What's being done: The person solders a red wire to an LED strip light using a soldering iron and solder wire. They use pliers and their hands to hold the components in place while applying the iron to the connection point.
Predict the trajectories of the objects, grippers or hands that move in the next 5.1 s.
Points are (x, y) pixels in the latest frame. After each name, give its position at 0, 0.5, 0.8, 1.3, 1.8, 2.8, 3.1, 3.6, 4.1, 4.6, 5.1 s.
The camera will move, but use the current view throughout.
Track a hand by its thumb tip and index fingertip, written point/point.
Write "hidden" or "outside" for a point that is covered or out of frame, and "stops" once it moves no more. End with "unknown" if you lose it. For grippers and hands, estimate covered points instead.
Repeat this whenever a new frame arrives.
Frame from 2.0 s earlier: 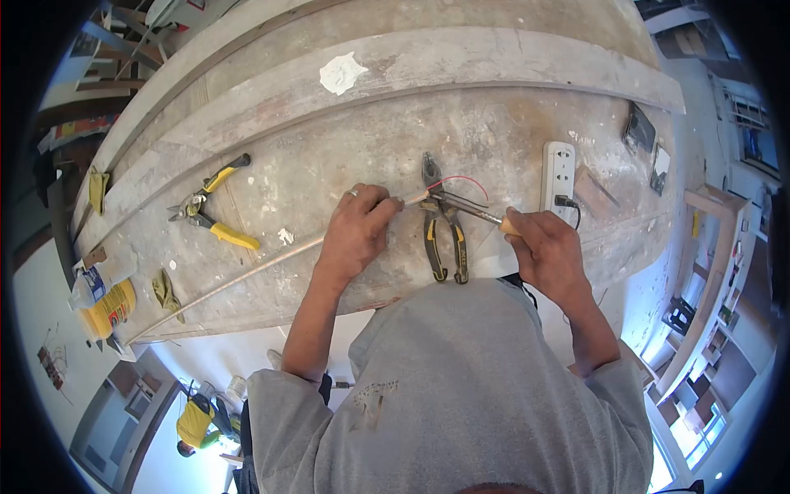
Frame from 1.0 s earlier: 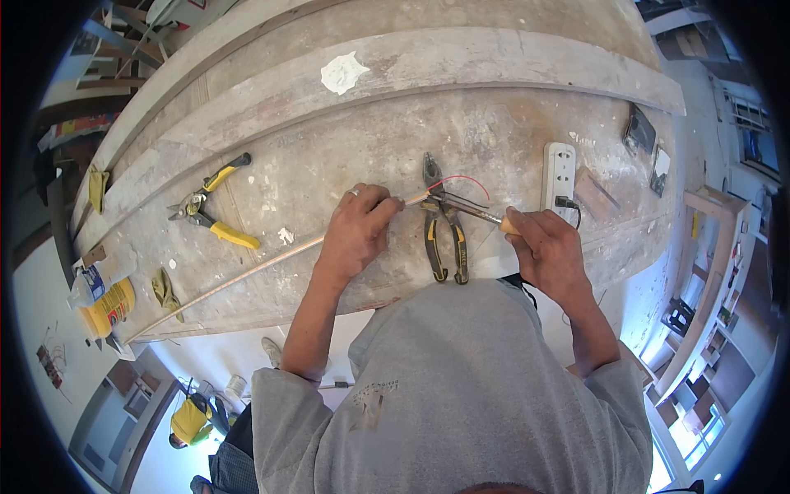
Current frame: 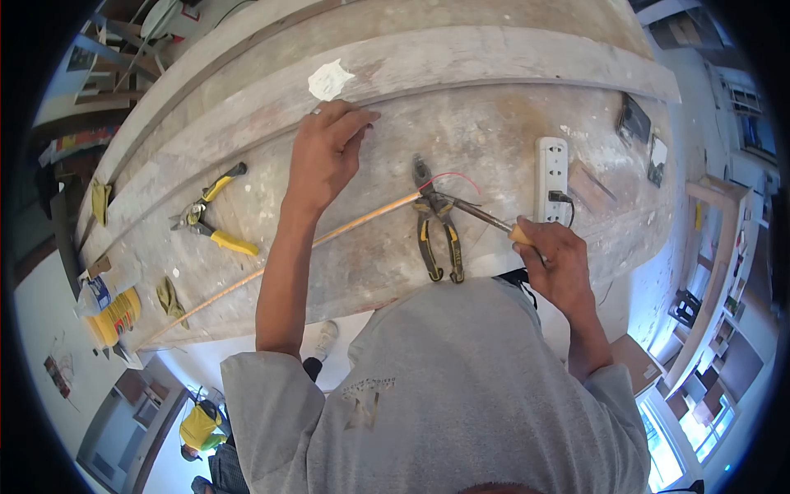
soldering iron with wooden handle: (506, 227) (509, 231) (515, 237) (517, 252) (517, 252) (496, 230) (495, 229) (491, 227) (492, 231) (488, 225) (487, 223)
short black wire: (460, 200) (460, 200) (460, 200) (460, 200) (493, 185) (436, 172) stops
left hand: (360, 132)/(373, 116) (394, 197)/(411, 182) (425, 174)/(446, 179) (444, 192)/(458, 184) (465, 183)/(469, 180) (426, 178)/(430, 173) (429, 175)/(433, 169) (431, 172)/(434, 167) (430, 169)/(433, 166) (433, 175)/(435, 170) (434, 175)/(437, 170)
right hand: (521, 245)/(520, 218) (521, 248)/(523, 220) (529, 254)/(530, 229) (526, 270)/(532, 244) (525, 269)/(531, 244) (511, 245)/(508, 217) (509, 244)/(506, 215) (505, 242)/(502, 213) (506, 246)/(505, 218) (502, 241)/(500, 213) (501, 237)/(499, 210)

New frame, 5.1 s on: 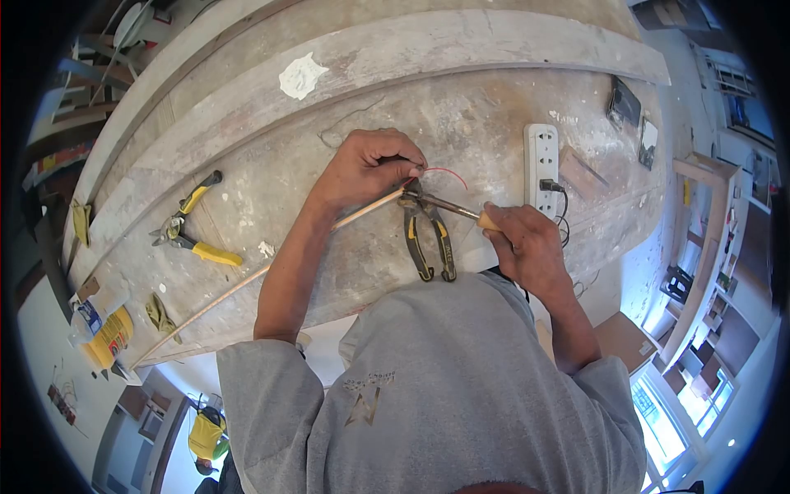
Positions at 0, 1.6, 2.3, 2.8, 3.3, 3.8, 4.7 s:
soldering iron with wooden handle: (476, 217) (479, 209) (481, 201) (482, 193) (485, 189) (481, 190) (480, 192)
right hand: (492, 231)/(489, 203) (497, 221)/(490, 195) (499, 215)/(492, 186) (501, 205)/(492, 175) (506, 196)/(491, 172) (503, 201)/(489, 175) (502, 202)/(488, 174)

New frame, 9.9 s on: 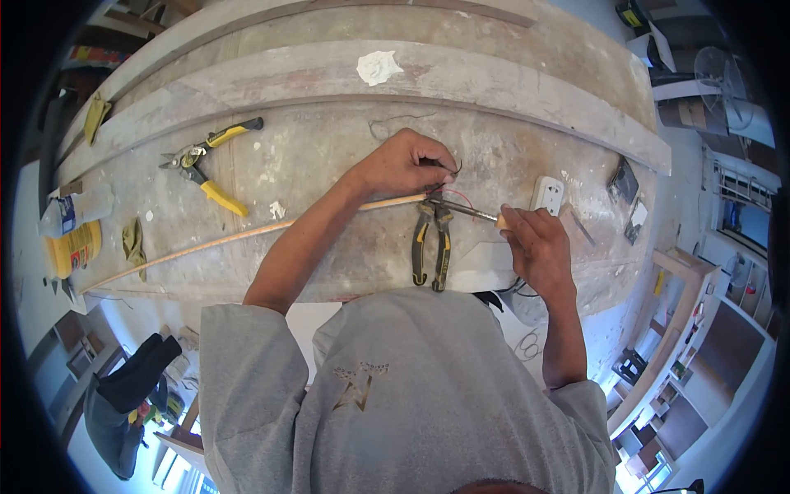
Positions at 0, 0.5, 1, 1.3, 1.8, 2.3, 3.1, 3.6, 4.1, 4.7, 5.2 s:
left hand: (446, 175)/(449, 176) (444, 174)/(447, 174) (443, 173)/(448, 171) (430, 169)/(439, 158) (388, 208)/(392, 196) stops

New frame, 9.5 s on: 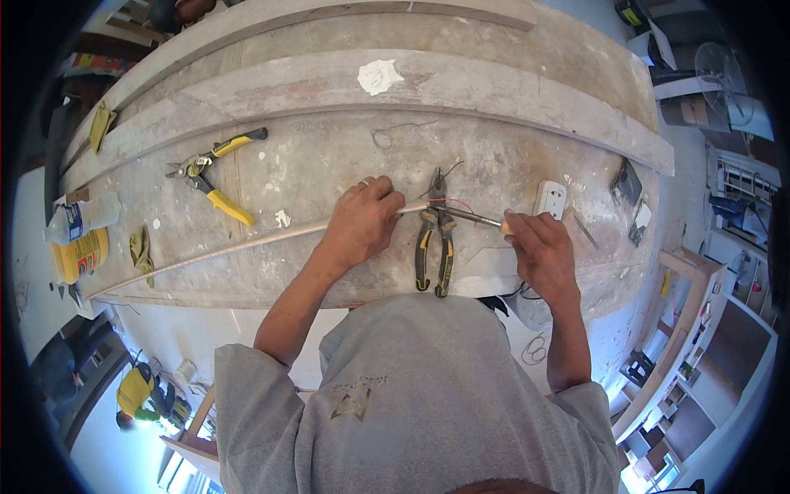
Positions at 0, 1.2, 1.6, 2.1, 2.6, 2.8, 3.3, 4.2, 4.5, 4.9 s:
right hand: (515, 237)/(509, 209) (508, 234)/(502, 207) (512, 233)/(506, 206) (519, 235)/(512, 207) (526, 235)/(521, 207) (525, 235)/(520, 207) (529, 227)/(519, 202) (522, 236)/(515, 209) (517, 233)/(511, 207) (517, 230)/(508, 204)

